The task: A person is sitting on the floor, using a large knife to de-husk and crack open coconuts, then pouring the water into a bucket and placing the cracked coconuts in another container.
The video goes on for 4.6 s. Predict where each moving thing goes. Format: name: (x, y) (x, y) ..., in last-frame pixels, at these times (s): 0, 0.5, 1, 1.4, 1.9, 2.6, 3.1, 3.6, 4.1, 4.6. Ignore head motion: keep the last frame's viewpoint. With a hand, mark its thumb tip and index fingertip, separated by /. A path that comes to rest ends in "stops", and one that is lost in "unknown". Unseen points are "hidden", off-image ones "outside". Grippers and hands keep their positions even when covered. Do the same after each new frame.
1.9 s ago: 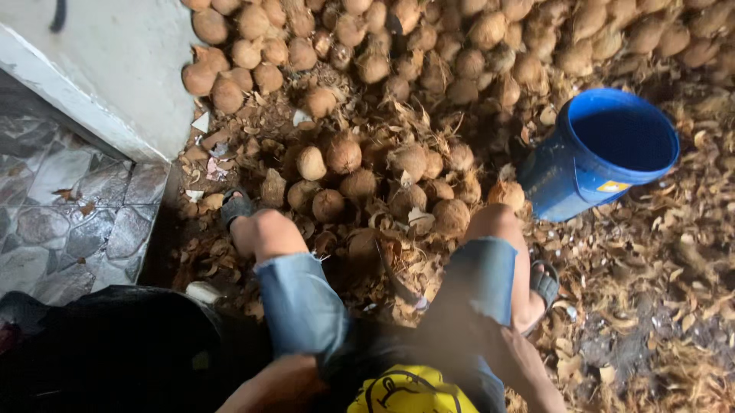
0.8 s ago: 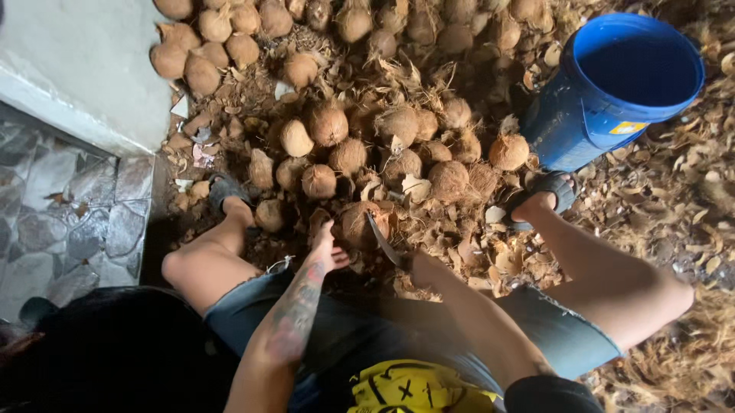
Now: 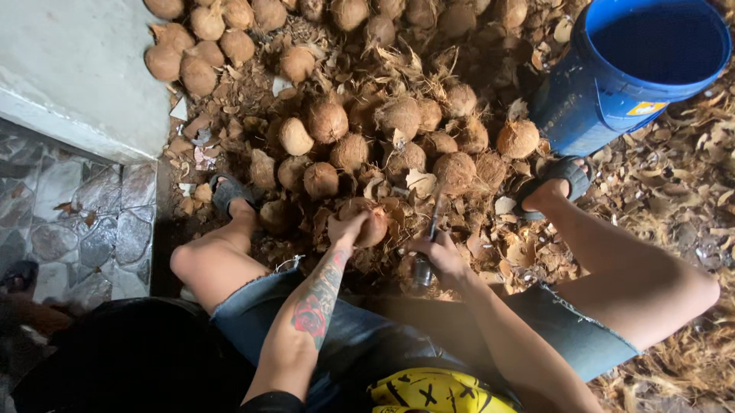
large curved knife: (433, 224) (440, 210) (423, 213) (421, 210) (457, 233) (433, 253) (419, 243) (399, 260) stops
brown coconut: (364, 223) (387, 218) (371, 220) (371, 231) (355, 225) (360, 232) (359, 219) (363, 228) (361, 224) (361, 221)
left hand: (388, 211)/(353, 215) (388, 211)/(374, 197) (336, 209)/(365, 206) (349, 214)/(370, 215) (329, 215)/(356, 213) (338, 212)/(358, 215) (334, 209)/(352, 206) (343, 215)/(359, 213) (339, 214)/(355, 212) (341, 210)/(356, 206)
right hand: (407, 253)/(416, 247) (413, 224)/(420, 229) (386, 235)/(404, 222) (405, 262)/(407, 249) (413, 286)/(427, 295) (398, 294)/(404, 305) (411, 299)/(413, 307) (403, 303)/(417, 320) (409, 297)/(409, 284) (405, 299)/(410, 308)

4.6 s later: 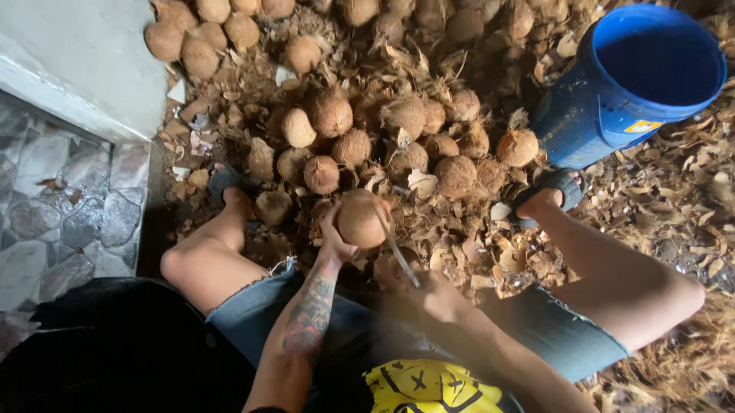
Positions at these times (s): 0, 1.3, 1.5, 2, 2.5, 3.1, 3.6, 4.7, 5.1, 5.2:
large curved knife: (399, 255) (402, 221) (393, 253) (405, 242) (398, 249) (435, 233) (476, 258) (426, 240) (407, 256) (408, 257)
brown coconut: (362, 219) (368, 216) (362, 215) (368, 208) (362, 214) (374, 226) (362, 217) (347, 208) (356, 213) (356, 217)
left hand: (342, 207)/(356, 204) (340, 203)/(363, 202) (336, 205)/(363, 208) (339, 196)/(369, 192) (339, 203)/(355, 201) (348, 203)/(370, 202) (331, 209)/(359, 205) (309, 200)/(334, 185) (328, 204)/(345, 200) (347, 200)/(351, 198)
right hand: (405, 298)/(409, 308) (384, 296)/(389, 308) (410, 292)/(404, 289) (400, 296)/(402, 296) (404, 305)/(407, 300) (419, 290)/(420, 306) (435, 293)/(451, 302) (418, 284)/(416, 289) (396, 303)/(405, 293) (395, 295)/(400, 294)

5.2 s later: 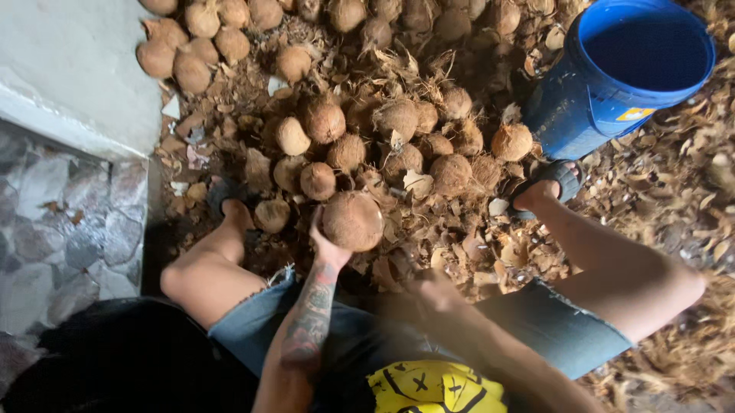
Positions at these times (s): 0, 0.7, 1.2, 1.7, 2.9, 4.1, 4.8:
large curved knife: (406, 257) (408, 259) (416, 256) (421, 265) (423, 250) (418, 264) (405, 250)
left hand: (341, 205)/(346, 203) (330, 207)/(347, 198) (337, 211)/(349, 205) (322, 209)/(346, 200) (319, 206)/(342, 204) (336, 207)/(346, 205) (327, 210)/(339, 206)
right hand: (395, 297)/(401, 296) (393, 306)/(403, 315) (414, 298)/(411, 307) (424, 290)/(428, 297) (423, 288)/(429, 297) (408, 293)/(406, 284) (403, 290)/(408, 286)

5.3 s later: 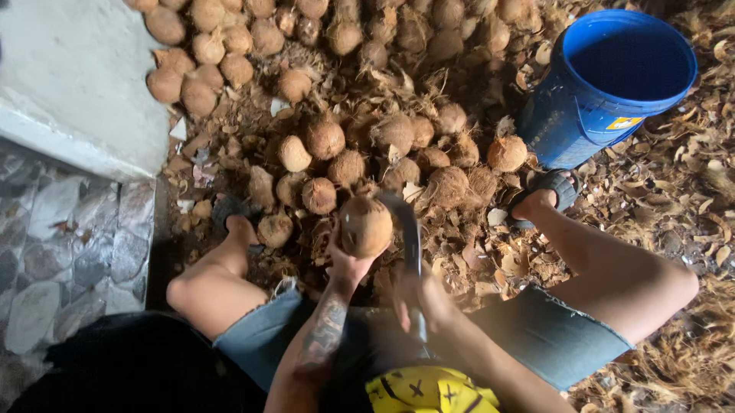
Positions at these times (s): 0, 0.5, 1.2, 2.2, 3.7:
large curved knife: (412, 247) (409, 260) (487, 258) (413, 249) (407, 244)
left hand: (337, 223)/(363, 214) (335, 222)/(347, 220) (332, 224)/(352, 218) (330, 227)/(338, 223) (337, 224)/(352, 221)
right hand: (403, 291)/(402, 301) (414, 303)/(422, 310) (421, 305)/(425, 311) (412, 297)/(415, 304) (415, 311)/(419, 302)

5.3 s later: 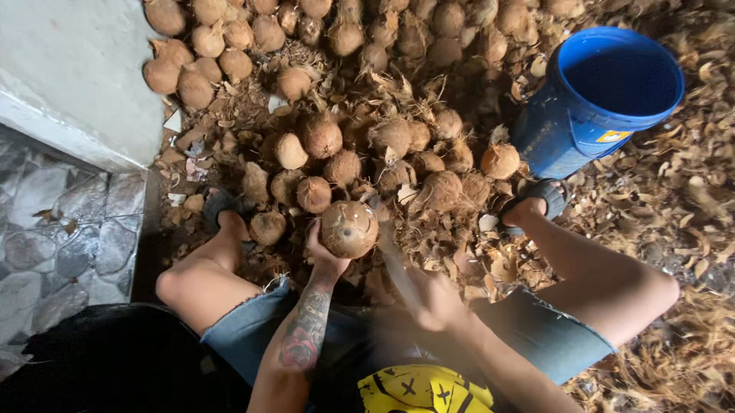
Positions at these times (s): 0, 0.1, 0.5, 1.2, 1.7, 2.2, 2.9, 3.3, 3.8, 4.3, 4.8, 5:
large curved knife: (395, 266) (400, 262) (435, 236) (384, 261) (395, 265) (428, 244) (449, 247) (410, 255) (395, 269) (410, 262) (426, 255) (392, 271)
left hand: (317, 226)/(340, 214) (315, 226)/(338, 214) (313, 226)/(344, 215) (320, 224)/(348, 213) (319, 221)/(330, 219) (329, 220)/(348, 219) (317, 221)/(338, 214) (333, 226)/(338, 225) (315, 222)/(331, 220) (324, 227)/(342, 223) (319, 223)/(335, 222) (317, 223)/(331, 222)
right hand: (417, 305)/(415, 313) (417, 321)/(410, 316) (419, 305)/(409, 309) (382, 298)/(383, 316) (400, 299)/(395, 289) (406, 298)/(407, 299) (413, 305)/(418, 299) (402, 293)/(400, 309) (399, 306)/(400, 312) (422, 327)/(406, 299) (402, 311)/(409, 308) (394, 324)/(398, 306)

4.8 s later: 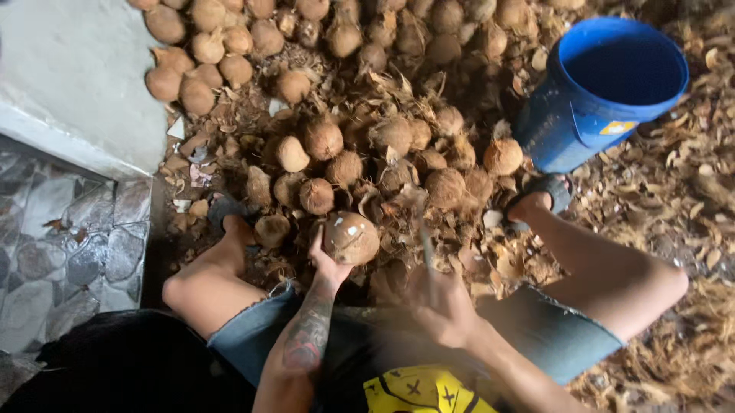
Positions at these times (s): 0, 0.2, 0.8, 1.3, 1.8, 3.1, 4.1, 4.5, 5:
large curved knife: (428, 255) (396, 271) (423, 271) (393, 291) (421, 266) hidden (424, 244) (405, 267) (440, 226)
left hand: (321, 227)/(337, 225) (319, 226)/(333, 225) (314, 228)/(339, 216) (310, 219)/(337, 206) (312, 228)/(328, 219) (338, 225)/(354, 224) (326, 225)/(342, 224) (337, 226)/(345, 229) (332, 223)/(348, 224)
right hand: (407, 311)/(413, 308) (400, 324)/(403, 307) (421, 314)/(426, 330) (411, 342)/(384, 283) (411, 312)/(415, 324) (421, 308)/(425, 291) (424, 294)/(429, 295) (411, 309)/(417, 301) (410, 310)/(409, 317)

